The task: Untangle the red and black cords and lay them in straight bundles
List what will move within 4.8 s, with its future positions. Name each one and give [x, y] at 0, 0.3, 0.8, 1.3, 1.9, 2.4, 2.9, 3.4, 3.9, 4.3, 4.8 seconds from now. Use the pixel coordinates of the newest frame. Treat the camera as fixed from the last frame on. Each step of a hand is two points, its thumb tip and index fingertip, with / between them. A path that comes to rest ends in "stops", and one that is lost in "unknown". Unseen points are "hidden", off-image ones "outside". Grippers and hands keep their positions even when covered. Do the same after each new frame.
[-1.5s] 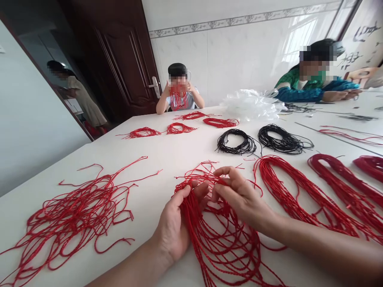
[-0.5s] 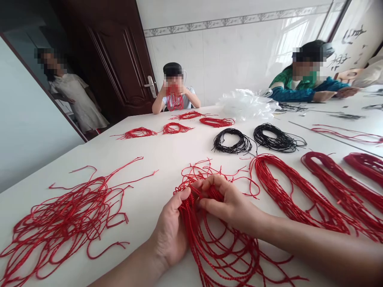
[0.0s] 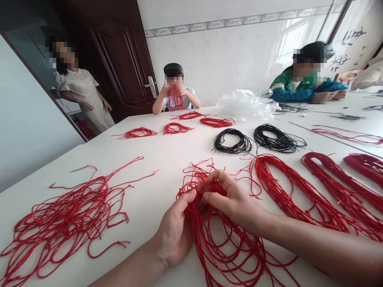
large bundle of red cords: [221, 227] [223, 226] [227, 230] [232, 231] [226, 233] [258, 198] [269, 234] [229, 207] [213, 244] [219, 232] [218, 235]
left hand: [197, 191]/[208, 184] [197, 192]/[210, 184] [197, 194]/[212, 192] [196, 193]/[209, 193] [195, 192]/[215, 198] [174, 211]/[181, 230] [159, 199]/[178, 209] [208, 213]/[223, 211] [183, 197]/[198, 196] [186, 196]/[197, 191] [189, 195]/[199, 190]
right hand: [205, 195]/[208, 186] [212, 186]/[214, 179] [212, 192]/[211, 185] [212, 201]/[209, 189] [202, 211]/[201, 199] [246, 157]/[241, 147] [233, 184]/[217, 170] [202, 232]/[183, 199] [202, 213]/[191, 197] [206, 206]/[206, 211] [198, 233]/[211, 217]

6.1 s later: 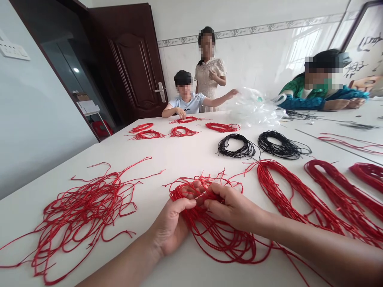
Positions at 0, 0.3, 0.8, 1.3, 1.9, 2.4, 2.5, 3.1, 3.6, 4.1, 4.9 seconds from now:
large bundle of red cords: [215, 222] [216, 222] [218, 223] [220, 224] [218, 222] [218, 223] [220, 220] [219, 221] [218, 220] [217, 220] [203, 192]
left hand: [196, 201]/[198, 188] [200, 197]/[202, 187] [197, 203]/[202, 188] [199, 198]/[200, 194] [201, 201]/[206, 197] [199, 201]/[206, 192] [196, 196]/[204, 187] [193, 195]/[201, 190] [195, 194]/[210, 190] [187, 187]/[212, 189] [207, 201]/[203, 184]
right hand: [208, 201]/[213, 206] [208, 191]/[212, 197] [210, 195]/[212, 199] [205, 203]/[208, 207] [201, 218]/[208, 214] [209, 199]/[212, 208] [212, 191]/[213, 202] [210, 200]/[212, 205] [207, 222]/[210, 220] [203, 220]/[212, 222] [201, 211]/[206, 202]

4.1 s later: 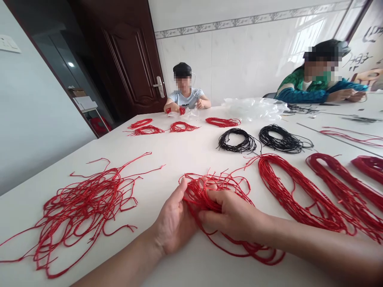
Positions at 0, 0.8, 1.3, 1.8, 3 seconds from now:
large bundle of red cords: [218, 214] [204, 185] [226, 212] [256, 248] [234, 187]
left hand: [188, 181]/[213, 182] [208, 194]/[203, 177] unknown
right hand: [204, 214]/[213, 215] [202, 204]/[207, 195] unknown

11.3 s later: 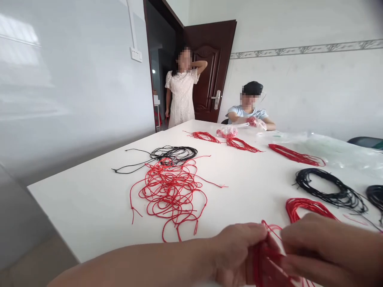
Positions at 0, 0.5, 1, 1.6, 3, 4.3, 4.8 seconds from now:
small bunch of red cords: [266, 259] [271, 250] [274, 243] [263, 252] hidden [265, 255] [264, 254]
single red cord: hidden hidden hidden hidden [161, 156] [253, 97] [266, 87]

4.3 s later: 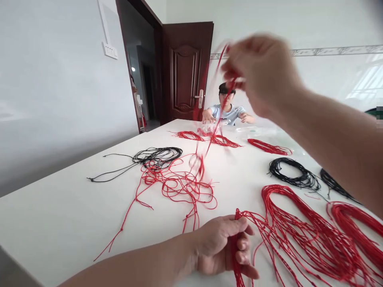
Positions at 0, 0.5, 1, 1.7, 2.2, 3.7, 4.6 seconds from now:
small bunch of red cords: [242, 243] [242, 242] [242, 240] [247, 245] [259, 193] [219, 177] [191, 172]
single red cord: [223, 100] [233, 90] [243, 82] [297, 120] [380, 150] [262, 210] [336, 135]
left hand: [244, 219]/[252, 233] [240, 216]/[250, 232] [240, 214]/[248, 230] [225, 233]/[227, 248] [271, 205]/[265, 197] [229, 169]/[226, 173] [176, 142]/[181, 150]

